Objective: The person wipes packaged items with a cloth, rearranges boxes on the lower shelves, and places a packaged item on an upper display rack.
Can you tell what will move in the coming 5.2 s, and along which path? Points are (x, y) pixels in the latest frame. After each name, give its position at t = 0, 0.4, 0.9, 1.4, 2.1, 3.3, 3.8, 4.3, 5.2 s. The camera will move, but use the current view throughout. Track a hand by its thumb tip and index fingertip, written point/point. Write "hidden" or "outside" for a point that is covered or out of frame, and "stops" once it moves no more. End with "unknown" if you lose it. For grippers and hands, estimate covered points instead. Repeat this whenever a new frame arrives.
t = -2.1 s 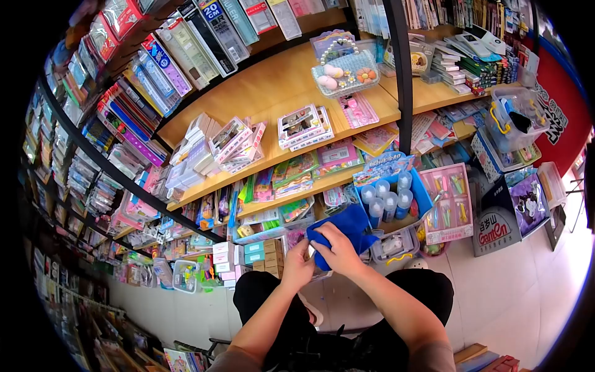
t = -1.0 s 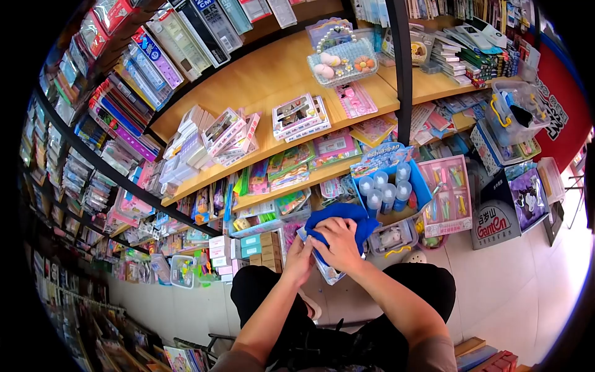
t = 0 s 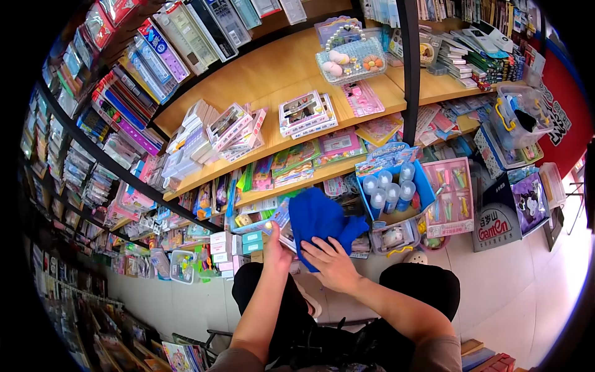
blue cloth: (322, 221) (326, 257) (351, 219) (312, 275) (341, 256) (325, 264) (327, 262) (331, 251) (303, 254)
blue and white window box: (289, 232) (288, 225) (308, 231) (311, 226) (300, 236) (220, 121) stops
pink and white window box: (302, 112) (302, 112) (302, 112) (302, 112) (302, 112) (302, 112) (302, 112) (302, 112) (297, 262)
left hand: (270, 221)/(285, 216) (256, 222)/(269, 215) (287, 232)/(294, 224) (292, 230)/(304, 224) (282, 247)/(291, 245) (206, 145)/(214, 147) (228, 147)/(235, 151) (284, 123)/(287, 131) (283, 255)/(299, 253)
right hand: (312, 271)/(307, 251) (332, 236)/(332, 232) (333, 227)/(342, 214) (310, 260)/(313, 248) (337, 229)/(342, 223) (324, 234)/(323, 233) (326, 231)/(326, 232) (332, 222)/(332, 221) (297, 276)/(297, 261)

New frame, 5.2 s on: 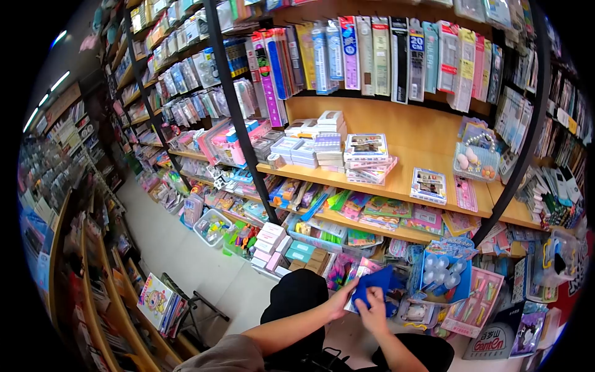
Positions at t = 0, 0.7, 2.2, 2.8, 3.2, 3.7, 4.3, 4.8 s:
blue cloth: (374, 286) (388, 310) (363, 312) (379, 312) (365, 306) (375, 298) (380, 297) (375, 309)
pink and white window box: (358, 290) (367, 297) (354, 310) (356, 310) (349, 307) (354, 327) (348, 332) (348, 329)
left hand: (355, 280)/(366, 284) (360, 316)/(367, 299) (353, 315)/(355, 303) (354, 313)/(358, 300) (350, 311)/(353, 300) (357, 318)/(364, 311) stops
right hand: (359, 301)/(364, 290) (399, 289)/(400, 290) (364, 308)/(368, 306) (384, 306)/(384, 305) (366, 307)/(371, 303) (377, 307)/(375, 302) (369, 313)/(372, 309) (375, 309)/(379, 305)

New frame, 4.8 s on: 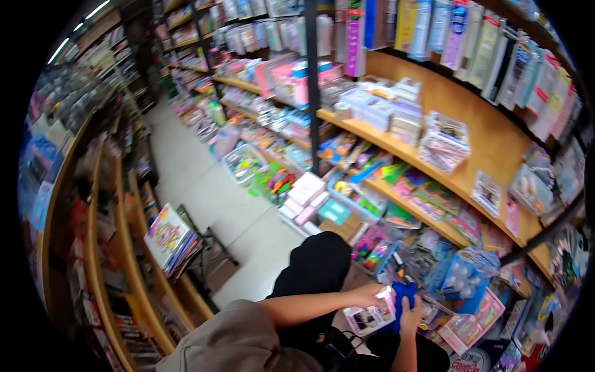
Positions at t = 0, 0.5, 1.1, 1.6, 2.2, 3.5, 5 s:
blue cloth: (403, 299) (399, 294) (415, 298) (399, 322) (367, 322) (398, 307) (413, 309)
pink and white window box: (371, 312) (371, 315) (375, 312) (381, 306) (391, 286) (455, 127) (452, 127)
blue and white window box: (487, 193) (487, 193) (487, 193) (487, 193) (487, 193) (487, 193) (436, 270)
left hand: (384, 307)/(390, 299) (383, 309)/(387, 303) (388, 304)/(393, 299) (390, 300)/(396, 288) (393, 276)/(394, 270) (453, 133)/(429, 131) (416, 280)/(417, 276)
right hand: (403, 300)/(408, 297) (398, 299)/(403, 296) (416, 299)/(419, 295) (410, 305)/(413, 302) (391, 306)/(391, 297) (417, 295)/(409, 292) (440, 303)/(434, 296)

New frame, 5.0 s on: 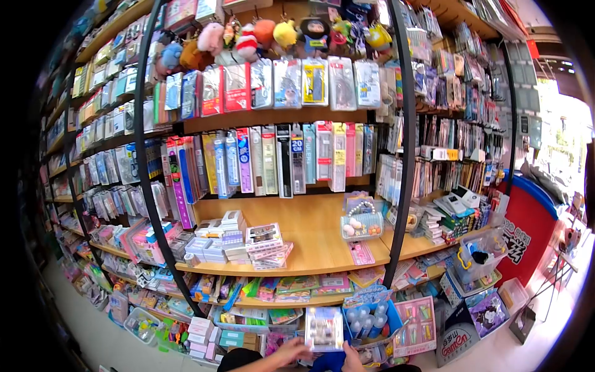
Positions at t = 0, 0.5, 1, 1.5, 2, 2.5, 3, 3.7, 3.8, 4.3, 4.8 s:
blue cloth: (328, 362) (329, 359) (313, 352) (298, 341) (309, 342) (300, 343) (290, 345) (298, 346) (296, 349) (325, 354) (318, 344)
blue and white window box: (324, 329) (304, 347) (295, 339) (287, 346) (296, 345) (306, 347) (293, 350) (293, 357) (291, 358) (303, 354) (306, 365)
left hand: (307, 344)/(309, 342) (292, 350)/(296, 343) (292, 349)/(300, 347) (289, 347)/(300, 351) (292, 348)/(303, 352) (292, 350)/(301, 354) (298, 351)/(275, 343) (292, 342)/(302, 348) (289, 340)/(301, 346) (293, 340)/(309, 345) (303, 347)/(315, 355)
right hand: (343, 344)/(338, 344) (330, 354)/(331, 353) (286, 362)/(292, 348) (290, 356)/(298, 345) (299, 358)/(307, 347) (320, 351)/(326, 348) (297, 358)/(305, 351) (301, 358)/(309, 350) (295, 360)/(303, 350) (331, 340)/(330, 341) (317, 343)/(318, 341)

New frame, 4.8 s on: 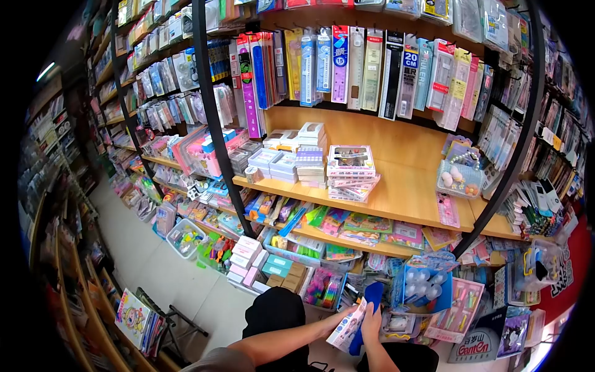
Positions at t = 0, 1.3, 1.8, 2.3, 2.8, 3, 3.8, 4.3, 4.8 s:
blue cloth: (370, 305) (347, 333) (374, 323) (359, 307) (359, 313) (354, 319) (354, 323) (365, 327) (378, 333)
blue and white window box: (348, 325) (355, 298) (352, 287) (351, 300) (348, 307) (346, 313) (338, 320) (353, 317) (346, 301)
left hand: (354, 306)/(362, 316) (345, 288)/(347, 281) (346, 294)/(344, 286) (350, 310)/(350, 303) (349, 312)/(348, 305) (349, 317)/(348, 311) (343, 325)/(349, 316) (348, 320)/(349, 312) (342, 295)/(341, 288)
right hand: (370, 304)/(371, 300) (351, 321)/(360, 312) (386, 312)/(389, 309) (371, 317)/(370, 301) (363, 323)/(367, 307) (360, 322)/(363, 309) (355, 329)/(359, 319) (362, 330)/(366, 322) (382, 317)/(391, 313)

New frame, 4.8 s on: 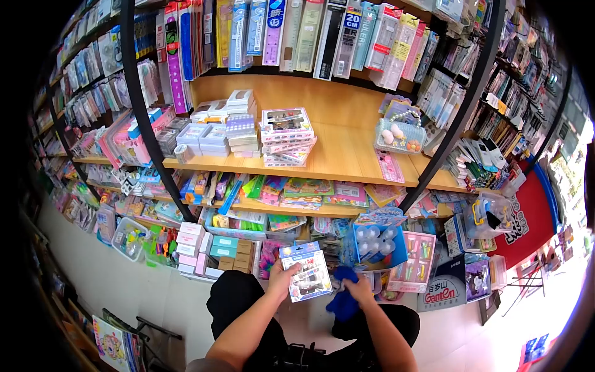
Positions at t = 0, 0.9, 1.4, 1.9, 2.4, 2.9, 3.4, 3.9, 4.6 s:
blue cloth: (343, 296) (372, 236) stops
blue and white window box: (305, 272) (308, 282) (322, 282) (350, 259) (363, 256) (354, 262) (353, 265) stops
left hand: (299, 266)/(296, 259) (303, 273)/(304, 268) (315, 279)/(317, 275) (274, 249)/(268, 248) (255, 278)/(249, 273) (253, 273)/(244, 267) stops
right hand: (344, 280)/(352, 275) (338, 275)/(334, 278) (339, 285)/(336, 284) (363, 270)/(361, 267) (373, 267)/(371, 264) (365, 271)/(364, 269) (363, 274)/(363, 273) stops

